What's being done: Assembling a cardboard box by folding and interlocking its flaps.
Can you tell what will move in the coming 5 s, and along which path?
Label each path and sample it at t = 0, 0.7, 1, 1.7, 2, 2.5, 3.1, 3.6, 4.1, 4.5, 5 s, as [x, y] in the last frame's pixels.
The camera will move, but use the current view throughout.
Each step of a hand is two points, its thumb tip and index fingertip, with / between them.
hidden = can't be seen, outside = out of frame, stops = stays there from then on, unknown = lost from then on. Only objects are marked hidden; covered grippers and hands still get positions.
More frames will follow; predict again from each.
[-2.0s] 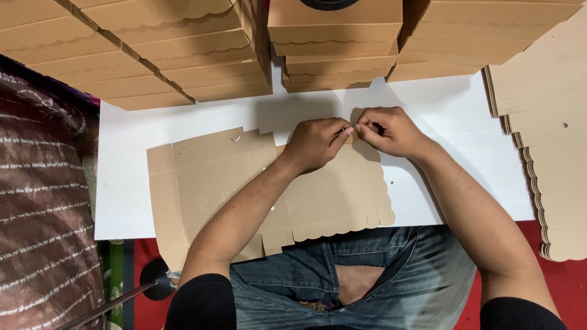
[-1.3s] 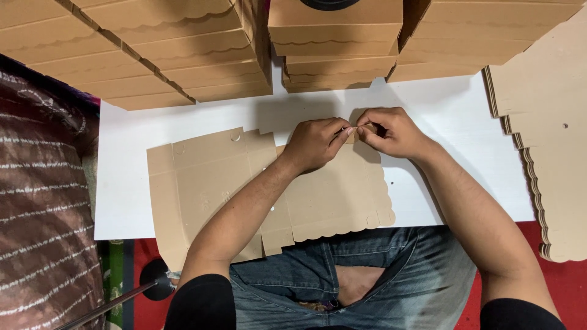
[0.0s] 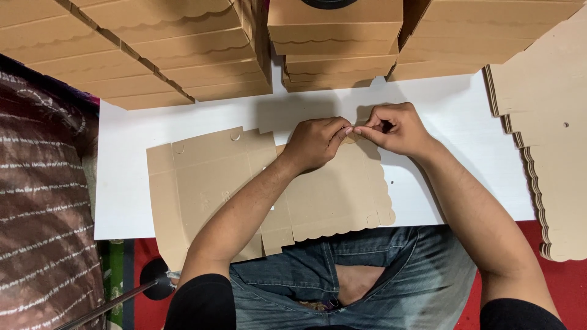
right hand: [359, 129]/[369, 131] [355, 126]/[378, 134] [356, 125]/[381, 142] [354, 125]/[379, 140] [354, 126]/[362, 134] [356, 126]/[367, 131] [358, 128]/[363, 133] [359, 128]/[362, 131] stops

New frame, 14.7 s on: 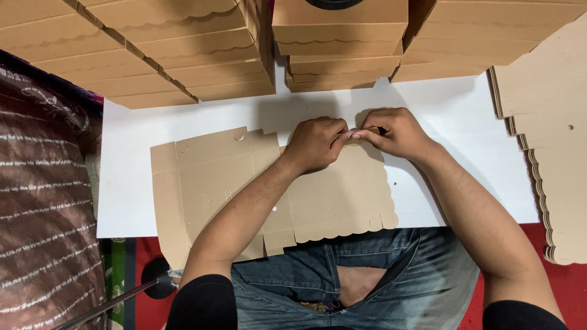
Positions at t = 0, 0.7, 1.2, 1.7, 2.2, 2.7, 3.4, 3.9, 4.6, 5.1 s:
right hand: [354, 132]/[366, 136] [356, 127]/[379, 133] [359, 127]/[375, 132] [360, 126]/[382, 132] [360, 122]/[382, 135] [357, 129]/[380, 135] [356, 129]/[373, 135] [357, 126]/[378, 135] [355, 126]/[376, 137] [354, 127]/[370, 136]

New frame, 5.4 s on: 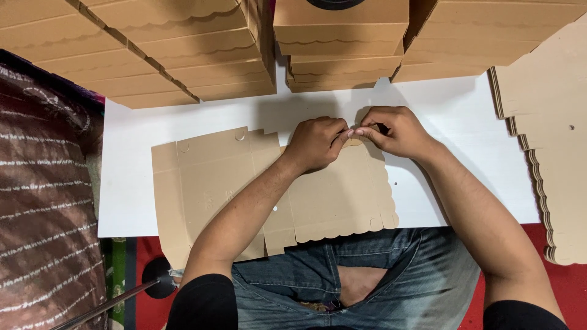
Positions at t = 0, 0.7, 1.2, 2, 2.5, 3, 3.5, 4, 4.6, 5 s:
left hand: [348, 132]/[343, 136] [349, 132]/[342, 137] [349, 133]/[342, 137] [350, 132]/[341, 137] [350, 132]/[341, 138] [348, 134]/[344, 137] [336, 138]/[343, 135] [340, 135]/[344, 134] stops
right hand: [358, 130]/[364, 131] [362, 129]/[365, 130] [359, 128]/[376, 132] [360, 126]/[382, 132] [360, 126]/[382, 132] [358, 130]/[362, 134] stops

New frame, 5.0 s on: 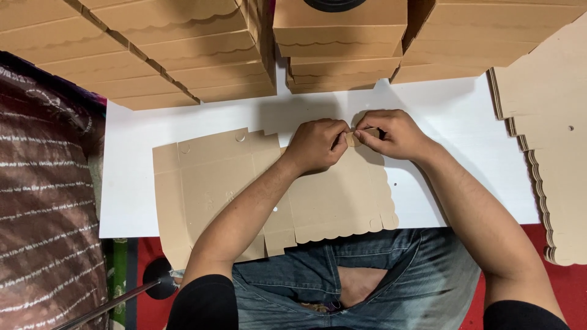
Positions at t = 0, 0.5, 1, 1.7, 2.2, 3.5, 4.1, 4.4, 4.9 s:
flat brown cardboard box blank: [273, 192] [275, 191] [274, 191] [274, 192] [274, 192] [277, 198] [266, 197] [256, 185] [239, 199]
left hand: [342, 136]/[344, 138] [346, 137]/[345, 138] [347, 137]/[345, 138] [336, 142]/[345, 138] [332, 142]/[345, 138] [334, 143]/[342, 144] [327, 153]/[325, 152] [306, 147]/[294, 130] [304, 158]/[272, 131]
right hand: [357, 132]/[359, 135] [358, 133]/[363, 135] [358, 134]/[362, 135] [360, 134]/[363, 134] [360, 134]/[363, 135] [356, 138]/[361, 139] [348, 156]/[356, 159] [349, 160]/[358, 167] [332, 191]/[335, 185]

